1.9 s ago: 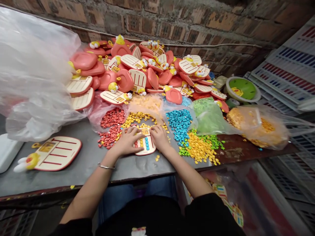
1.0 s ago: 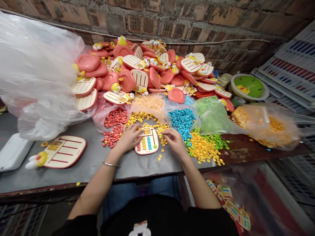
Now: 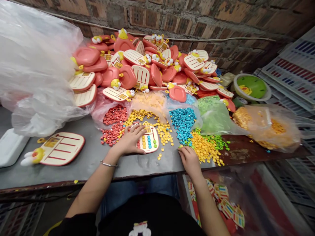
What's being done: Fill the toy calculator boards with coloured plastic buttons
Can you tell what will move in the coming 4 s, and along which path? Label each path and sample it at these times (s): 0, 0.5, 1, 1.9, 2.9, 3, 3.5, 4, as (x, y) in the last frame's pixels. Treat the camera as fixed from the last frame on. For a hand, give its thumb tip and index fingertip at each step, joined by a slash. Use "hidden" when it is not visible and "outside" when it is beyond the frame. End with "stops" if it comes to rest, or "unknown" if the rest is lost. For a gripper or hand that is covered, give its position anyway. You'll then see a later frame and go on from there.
right hand: (180, 151)/(177, 151) (153, 127)/(151, 129) (176, 143)/(174, 142) (152, 129)/(150, 131) (159, 158)/(155, 159) (158, 158)/(155, 160) (153, 128)/(154, 130) (151, 129)/(152, 128)

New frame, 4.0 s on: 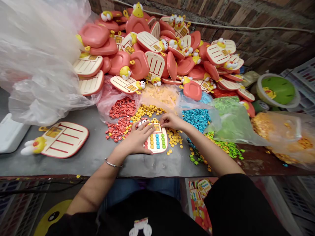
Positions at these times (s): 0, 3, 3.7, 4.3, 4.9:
cream and red toy calculator board: (192, 90) hidden (171, 138) (154, 147) (154, 148)
left hand: (153, 153)/(157, 130) (148, 133)/(154, 125) (138, 121)/(140, 115) (142, 137)/(145, 131) (142, 142)/(147, 134)

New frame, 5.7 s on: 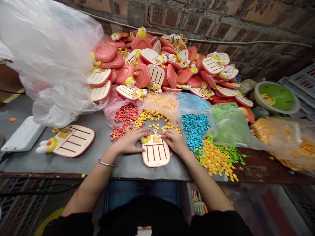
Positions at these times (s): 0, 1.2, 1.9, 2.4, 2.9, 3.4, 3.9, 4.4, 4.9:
left hand: (147, 150)/(151, 136) (147, 156)/(151, 135) (150, 165)/(154, 137) (150, 163)/(154, 137) (150, 163)/(154, 137) (151, 163)/(154, 136) (152, 166)/(156, 138) (150, 163)/(153, 138) (151, 163)/(154, 136)
right hand: (163, 137)/(162, 139) (151, 134)/(150, 132) (167, 137)/(167, 139) (164, 136)/(164, 138) (164, 144)/(164, 145) (147, 153)/(150, 154) (143, 122)/(142, 123) (167, 136)/(167, 137) (166, 142)/(166, 145)

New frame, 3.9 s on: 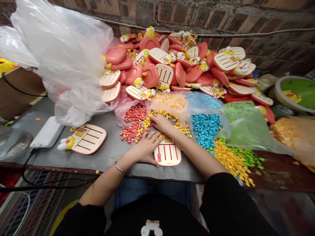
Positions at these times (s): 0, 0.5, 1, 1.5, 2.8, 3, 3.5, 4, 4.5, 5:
left hand: (162, 166)/(165, 137) (159, 163)/(162, 138) stops
right hand: (152, 122)/(150, 123) (176, 136)/(176, 138) (175, 142)/(175, 145) (163, 146)/(157, 145) (153, 122)/(151, 124) (171, 126)/(168, 126) (175, 140)/(172, 135) (162, 143)/(160, 139) (158, 144)/(157, 142) (162, 125)/(160, 124)

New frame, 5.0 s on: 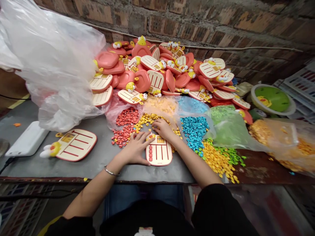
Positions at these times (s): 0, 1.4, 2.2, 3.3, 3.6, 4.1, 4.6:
right hand: (154, 128)/(152, 127) (157, 149)/(155, 152) (162, 127)/(159, 127) (158, 129)/(156, 128) (156, 122)/(153, 124) (164, 136)/(163, 139) (162, 143)/(162, 146)

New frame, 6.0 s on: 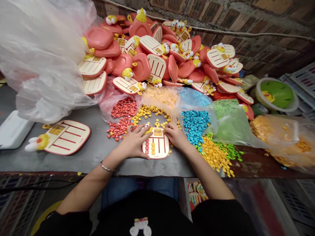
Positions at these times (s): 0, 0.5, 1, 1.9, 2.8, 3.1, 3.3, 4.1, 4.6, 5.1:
right hand: (163, 131)/(163, 135) (155, 139)/(154, 138) (181, 133)/(177, 133) (165, 135)/(163, 137) (186, 129)/(183, 129) (181, 131)/(177, 130) (167, 132)/(165, 132) (161, 137)/(159, 131) (185, 141)/(182, 139) (185, 138)/(182, 138)

